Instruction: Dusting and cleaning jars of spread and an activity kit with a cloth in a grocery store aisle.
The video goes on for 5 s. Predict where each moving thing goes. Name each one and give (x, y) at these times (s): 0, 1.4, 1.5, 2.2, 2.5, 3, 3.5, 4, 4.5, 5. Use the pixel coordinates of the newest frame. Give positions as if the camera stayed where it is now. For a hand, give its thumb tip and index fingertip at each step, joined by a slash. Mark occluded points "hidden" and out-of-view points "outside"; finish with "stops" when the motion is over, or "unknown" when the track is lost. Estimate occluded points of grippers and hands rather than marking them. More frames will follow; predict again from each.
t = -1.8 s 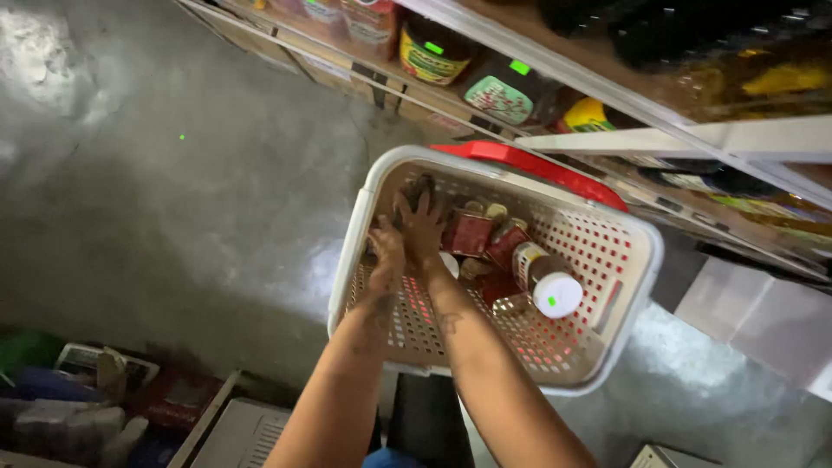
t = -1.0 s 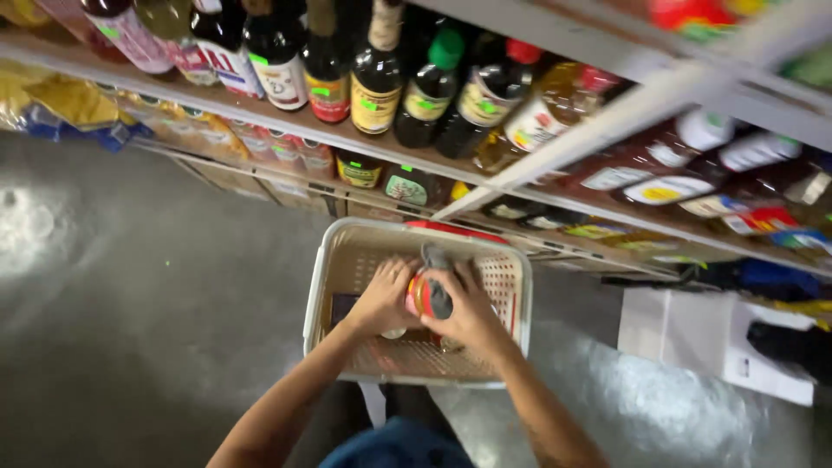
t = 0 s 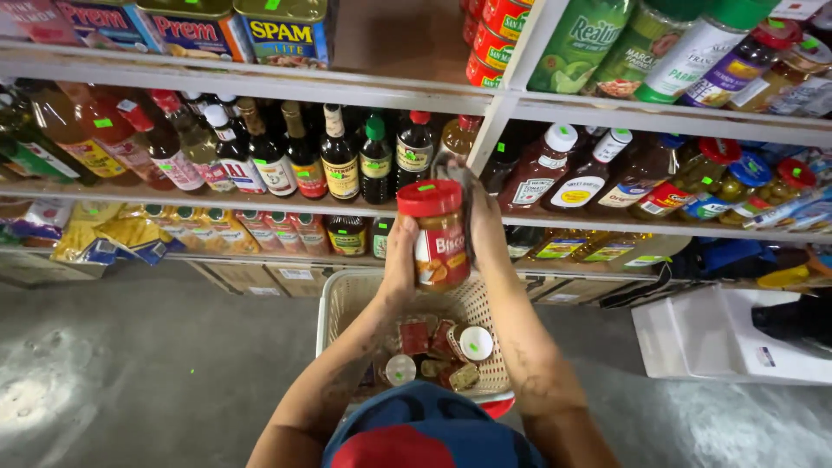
Biscoff spread jar with red lid: (435, 235) (428, 209) (432, 214) (417, 197) (425, 211) (432, 205) (449, 201) (448, 231) (450, 237) (439, 243)
gray cleaning cloth: (454, 175) (473, 222) (478, 222) (452, 223) (475, 219) (458, 255) (472, 243) (528, 177) (512, 172) (496, 210)
green price sticker: (426, 187) (397, 162) (413, 165) (420, 170) (413, 172) (424, 163) (455, 169) (459, 214) (466, 221) hidden
left hand: (412, 219)/(419, 197) (369, 187)/(415, 181) (383, 182)/(425, 184) (422, 199)/(414, 181) (409, 215)/(400, 206) (425, 201)/(412, 179) (482, 228)/(432, 170) (466, 276)/(431, 200) (467, 282)/(437, 205) (456, 224)/(430, 217)
right hand: (458, 182)/(438, 166) (497, 216)/(475, 204) (485, 204)/(475, 189) (427, 231)/(439, 197) (487, 211)/(465, 203) (480, 207)/(447, 202) (486, 218)/(474, 206) (488, 205)/(478, 195) (469, 226)/(468, 217) (462, 255)/(458, 254)

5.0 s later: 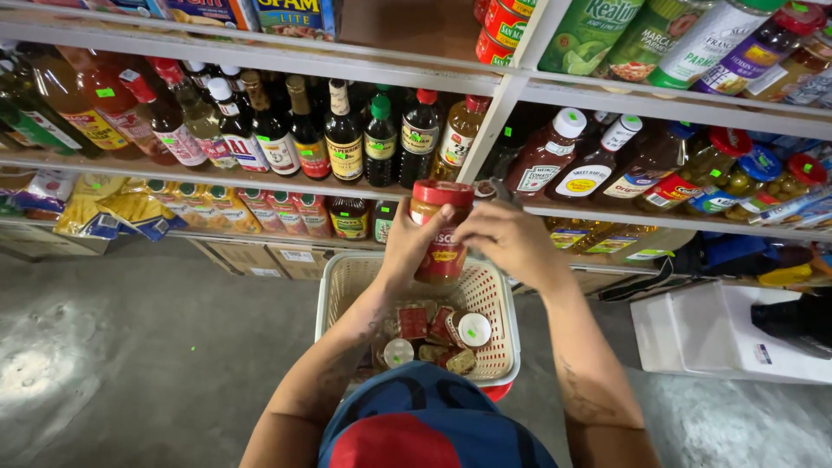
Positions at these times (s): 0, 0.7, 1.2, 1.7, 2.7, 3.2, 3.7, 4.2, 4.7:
Biscoff spread jar with red lid: (441, 230) (438, 231) (453, 218) (446, 212) (430, 198) (437, 178) (463, 209) (474, 209) (441, 174)
gray cleaning cloth: (501, 198) (513, 209) (488, 277) (476, 174) (481, 183) (495, 209) (503, 228) (505, 241) (485, 186)
left hand: (459, 211)/(433, 203) (454, 207)/(428, 204) (471, 230)/(439, 185) (474, 263)/(441, 202) (448, 205)/(424, 167) (430, 170)/(424, 164) (471, 229)/(449, 176) (479, 242)/(466, 167) (450, 188)/(447, 166)
right hand: (464, 242)/(460, 241) (450, 242)/(467, 210) (465, 242)/(471, 211) (430, 212)/(427, 194) (452, 204)/(449, 179) (517, 188)/(509, 168) (491, 180)/(471, 161) (516, 204)/(492, 201) (458, 211)/(470, 172)

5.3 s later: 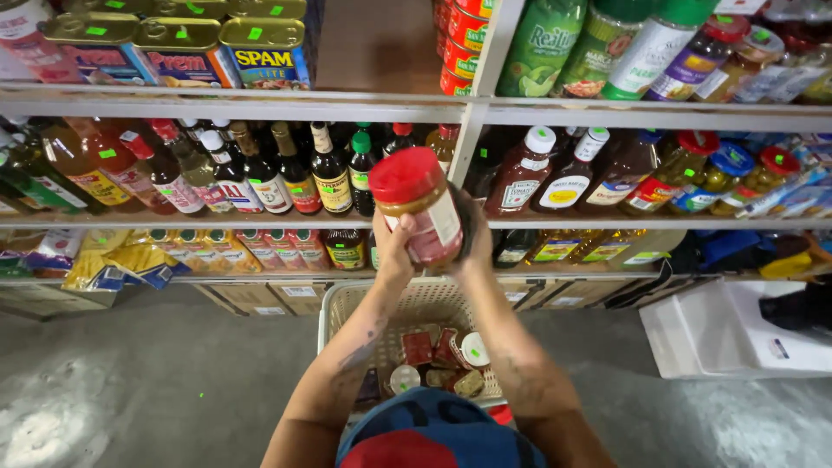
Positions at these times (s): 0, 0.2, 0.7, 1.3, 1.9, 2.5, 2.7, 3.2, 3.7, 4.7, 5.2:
Biscoff spread jar with red lid: (417, 208) (411, 190) (438, 182) (424, 194) (413, 184) (408, 198) (415, 208) (433, 230) (421, 205) (407, 193) (398, 203)
gray cleaning cloth: (464, 224) (442, 248) (462, 247) (477, 189) (455, 219) (489, 208) (454, 209) (453, 195) (466, 218) (455, 220) (454, 210)
green price sticker: hidden hidden hidden (438, 208) (430, 189) (419, 197) (431, 208) (447, 234) (435, 214) hidden hidden
left hand: (418, 212)/(405, 186) (404, 194)/(388, 172) (460, 224)/(410, 165) (430, 197)/(412, 182) (400, 182)/(404, 177) (380, 190)/(390, 183) (395, 194)/(401, 189) (409, 204)/(427, 204) (374, 188)/(417, 191) (379, 193)/(380, 178) (383, 194)/(383, 181)
right hand: (456, 203)/(449, 191) (469, 214)/(449, 198) (490, 195)/(460, 189) (466, 201)/(481, 179) (422, 260)/(428, 222) (492, 197)/(496, 181) (445, 202)/(440, 179) (441, 164)/(441, 166) (482, 200)/(456, 189) (478, 213)/(462, 198) (455, 214)/(453, 212)

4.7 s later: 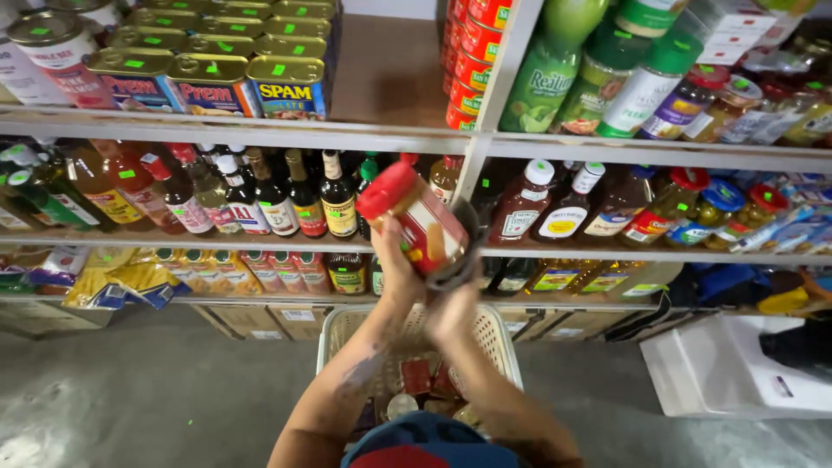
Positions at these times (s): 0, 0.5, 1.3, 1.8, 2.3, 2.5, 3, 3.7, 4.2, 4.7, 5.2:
Biscoff spread jar with red lid: (413, 221) (405, 230) (416, 266) (435, 266) (437, 262) (415, 246) outside outside outside outside outside
gray cleaning cloth: (459, 247) (458, 237) (450, 212) (433, 232) (425, 224) (425, 248) (497, 111) outside outside outside outside
left hand: (388, 220)/(388, 206) (392, 221)/(391, 209) (444, 281)/(411, 236) (456, 291)/(417, 245) (453, 293)/(419, 235) (442, 277)/(398, 219) (529, 43)/outside outside outside outside outside
right hand: (481, 241)/(465, 227) (460, 241)/(458, 240) (403, 243)/(411, 224) (434, 228)/(443, 206) (438, 224)/(439, 215) (432, 248)/(446, 245) (453, 57)/outside outside outside outside outside

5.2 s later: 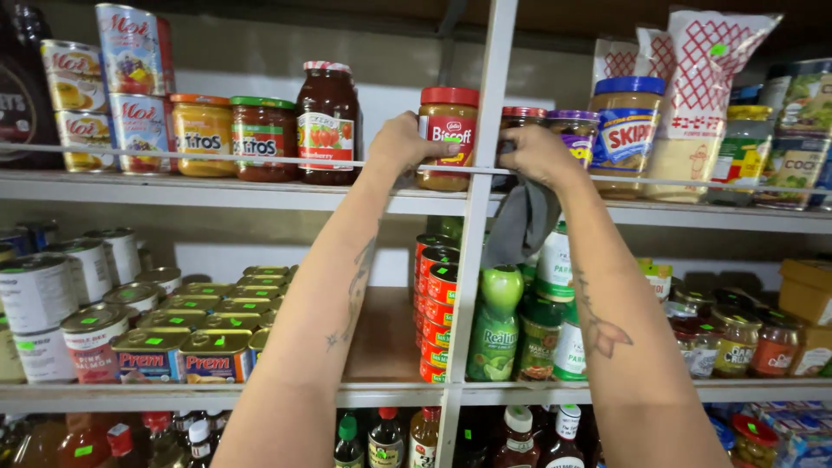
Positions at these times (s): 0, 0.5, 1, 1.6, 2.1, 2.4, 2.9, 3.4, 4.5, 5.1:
gray cleaning cloth: (523, 224) (522, 220) (516, 220) (524, 226) (520, 224) (506, 260) outside outside outside outside
left hand: (456, 155)/(418, 131) (453, 155)/(426, 138) (454, 158)/(429, 143) stops
right hand: (503, 165)/(492, 148) (502, 159)/(495, 143) (497, 155)/(496, 143) (501, 166)/(499, 103) (514, 152)/(514, 136) (577, 265)/(571, 255) outside outside outside outside

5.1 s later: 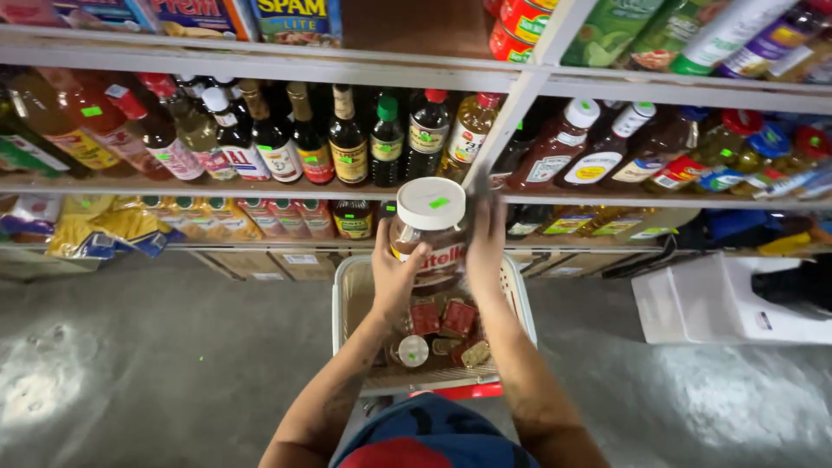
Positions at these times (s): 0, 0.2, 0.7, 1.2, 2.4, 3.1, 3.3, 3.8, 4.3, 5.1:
gray cleaning cloth: (478, 221) (460, 224) (530, 249) (521, 279) (476, 285) (501, 289) (526, 275) (523, 198) (530, 213) (508, 267)
Nutella jar with white lid: (430, 234) (423, 210) (451, 234) (471, 236) (466, 214) (477, 224) (479, 230) (480, 225) (480, 227) (492, 214)
green price sticker: (439, 203) (433, 186) (469, 222) (504, 241) (478, 241) hidden hidden hidden (504, 239) (470, 221)
left hand: (436, 245)/(397, 216) (426, 234)/(392, 211) (462, 267)/(422, 219) (478, 278)/(435, 222) (481, 236)/(435, 210) (489, 245)/(450, 203) (492, 242)/(456, 207) (495, 242)/(450, 207) (493, 236)/(448, 201) (500, 232)/(441, 163)
right hand: (474, 210)/(478, 186) (440, 241)/(443, 225) (548, 233)/(539, 227) (510, 246)/(515, 235) (480, 241)/(487, 240) (483, 244)/(496, 250) (519, 230)/(516, 219) (506, 195)/(513, 170) (523, 212)/(505, 194) (530, 227)/(502, 220)

